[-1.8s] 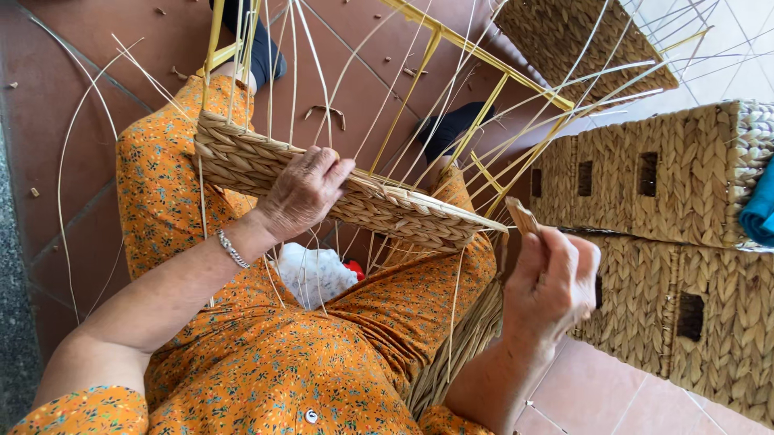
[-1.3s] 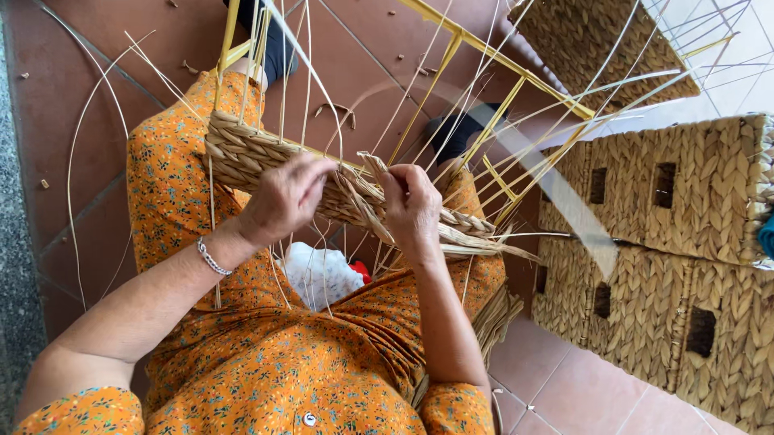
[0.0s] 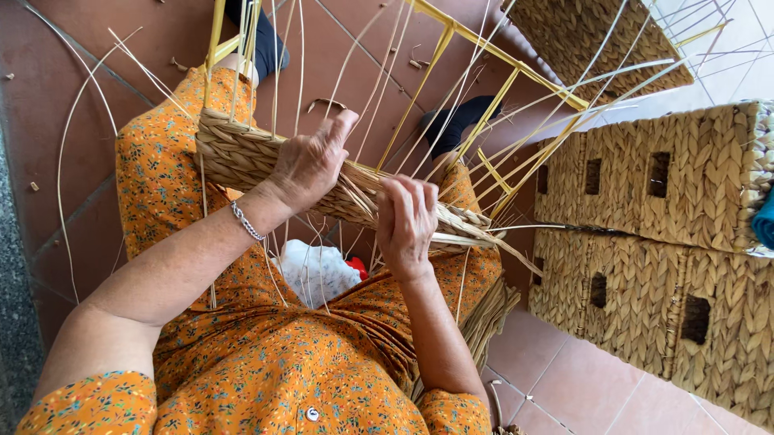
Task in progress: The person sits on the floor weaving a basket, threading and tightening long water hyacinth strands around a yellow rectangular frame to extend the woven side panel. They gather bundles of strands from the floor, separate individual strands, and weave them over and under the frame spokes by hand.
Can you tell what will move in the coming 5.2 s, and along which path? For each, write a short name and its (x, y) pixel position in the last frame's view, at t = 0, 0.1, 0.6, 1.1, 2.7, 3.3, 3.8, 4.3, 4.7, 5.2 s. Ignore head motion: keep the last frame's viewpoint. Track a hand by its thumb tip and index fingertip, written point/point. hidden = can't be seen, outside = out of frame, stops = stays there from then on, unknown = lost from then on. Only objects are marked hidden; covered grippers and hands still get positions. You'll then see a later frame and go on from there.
yellow basket frame with woven panel: (345, 193) (344, 194) (347, 193) (351, 196) (330, 182) (330, 184) (353, 192) (353, 190) (355, 192) (348, 196)
long water hyacinth strand: (447, 220) (446, 221) (457, 221) (564, 222) (506, 252) (541, 238) (554, 162) (468, 65) (478, 42) (420, 60)
left hand: (341, 148)/(348, 129) (344, 147)/(350, 137) (339, 182)/(364, 157) (371, 169)/(362, 163) unknown
right hand: (371, 195)/(380, 182) (357, 215)/(372, 187) (378, 189)/(376, 172) (385, 167)/(393, 166) (419, 227)/(432, 216) (442, 222)/(455, 209) (457, 172)/(470, 167) (392, 148)/(391, 137) (397, 139)/(404, 111) (396, 140)/(400, 120)

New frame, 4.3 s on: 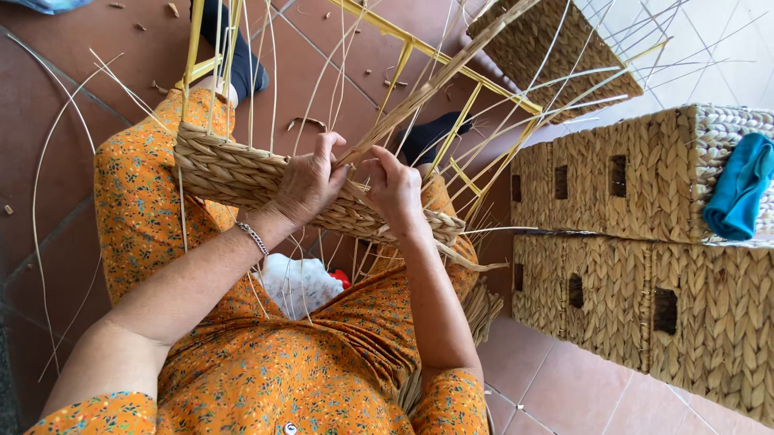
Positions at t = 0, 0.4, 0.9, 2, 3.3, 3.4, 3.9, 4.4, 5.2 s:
yellow basket frame with woven panel: (333, 203) (335, 205) (329, 209) (317, 210) (321, 207) (321, 206) (328, 203) (327, 204) (313, 194)
long water hyacinth strand: (435, 82) (443, 61) (392, 79) (395, 161) (505, 276) (520, 246) (466, 105) (468, 145) (508, 214)
left hand: (345, 166)/(338, 143) (351, 159)/(342, 156) (339, 174)/(354, 174) (343, 171)/(341, 166) (341, 203)/(368, 174) (349, 206)/(368, 173) (354, 180)/(363, 175) (357, 181)/(359, 176) (367, 192)/(368, 185)
right hand: (369, 161)/(368, 151) (373, 152)/(379, 125) (373, 154)/(376, 135) (408, 239)/(396, 255) (427, 231)/(434, 232) (433, 203)/(439, 203) (386, 184)/(387, 167) (382, 176)/(385, 170) (386, 195)/(396, 185)

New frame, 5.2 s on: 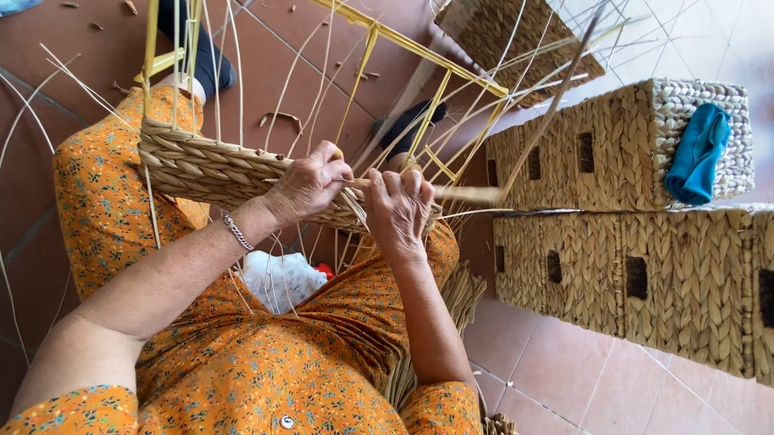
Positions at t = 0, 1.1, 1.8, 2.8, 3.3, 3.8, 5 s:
long water hyacinth strand: (484, 195) (408, 232) (524, 205) (435, 223) (446, 214) (461, 227) (476, 182)
left hand: (345, 183)/(345, 176) (357, 173)/(354, 165) (340, 194)/(361, 177) (351, 194)/(360, 184) (342, 197)/(339, 194) (347, 198)/(342, 188) (353, 200)/(363, 182)
right hand: (364, 184)/(373, 173) (357, 232)/(371, 225) (388, 194)/(385, 184) (361, 187)/(365, 175) (357, 186)/(371, 184) (361, 180)/(382, 187) (408, 177)/(410, 168)

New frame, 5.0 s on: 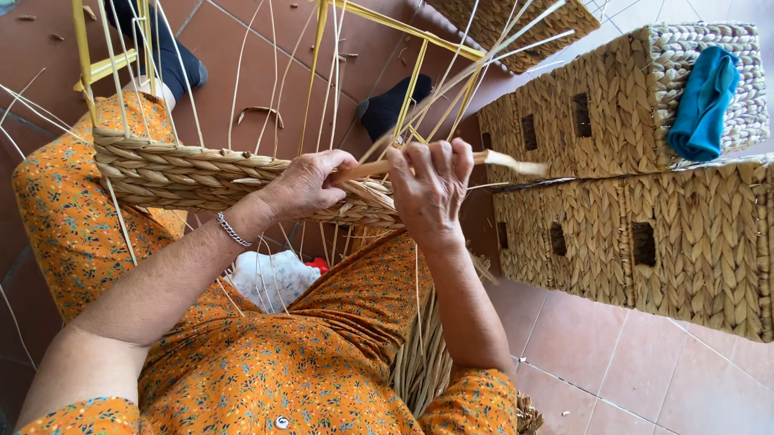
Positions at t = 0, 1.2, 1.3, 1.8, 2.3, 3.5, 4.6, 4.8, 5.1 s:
long water hyacinth strand: (466, 158) (387, 195) (382, 189) (395, 193) (531, 198) (473, 225) (436, 182) (455, 113) (470, 79)
left hand: (341, 190)/(350, 170) (355, 162)/(346, 156) (357, 163)/(347, 153) (351, 158)/(361, 124) (368, 186)/(371, 180) (362, 187)/(360, 178) (372, 185)/(371, 179) (363, 165)/(361, 157) (364, 163)/(359, 150)
right hand: (392, 161)/(392, 151) (372, 189)/(390, 194) (380, 190)/(400, 196) (384, 207)/(398, 200) (421, 193)/(431, 189) (373, 179)/(395, 182) (447, 183)/(456, 174) (407, 169)/(415, 162) (381, 166)/(384, 152)

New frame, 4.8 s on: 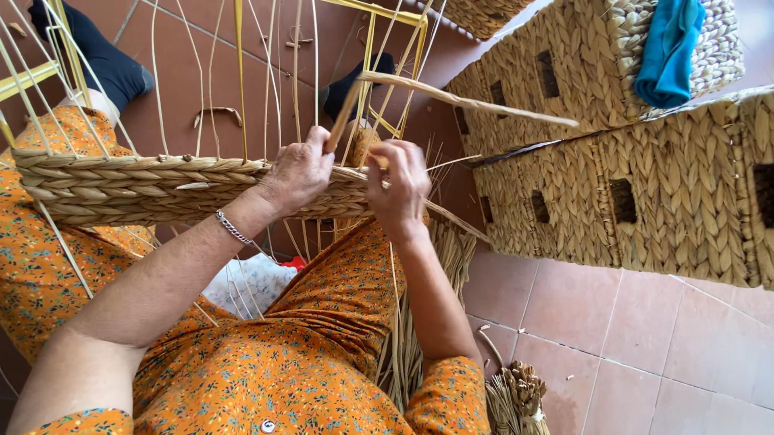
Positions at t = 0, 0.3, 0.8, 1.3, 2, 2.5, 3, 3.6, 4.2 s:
long water hyacinth strand: (417, 87) (426, 49) (390, 85) (388, 72) (489, 186) (362, 80) (457, 154) (455, 178) (382, 182)
left hand: (330, 154)/(326, 146) (330, 152)/(323, 138) (341, 173)/(341, 163) (340, 157)/(332, 140) (344, 179)/(344, 167) (345, 159)/(343, 145) (356, 171)/(358, 156) (344, 179)/(344, 174) (356, 149)/(360, 136)
right hand: (373, 152)/(379, 143) (346, 153)/(346, 137) (361, 162)/(378, 156) (368, 175)/(383, 176) (408, 170)/(414, 161) (366, 151)/(369, 136) (373, 156)/(382, 148) (365, 169)/(383, 163) (381, 196)/(396, 176)

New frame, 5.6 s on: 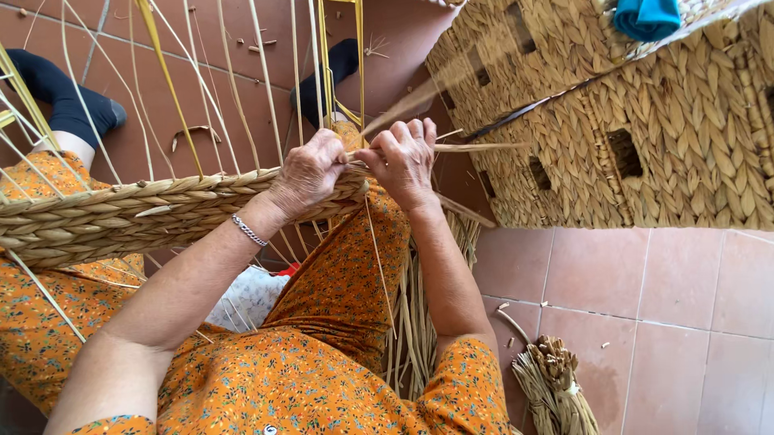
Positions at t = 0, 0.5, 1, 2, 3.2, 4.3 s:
yellow basket frame with woven panel: (193, 211) (193, 210) (192, 210) (195, 210) (228, 201) hidden
long water hyacinth strand: (447, 147) (450, 165) (452, 140) (342, 111) (453, 122) hidden
left hand: (346, 165)/(339, 159) (341, 144)/(331, 109) (346, 156)/(348, 144) (359, 160)/(350, 156) outside/(36, 180) unknown
right hand: (357, 150)/(375, 147) (371, 178)/(383, 161) (395, 149)/(400, 141) (364, 127)/(371, 123) (396, 137)/(394, 140) (477, 209)/(473, 210)

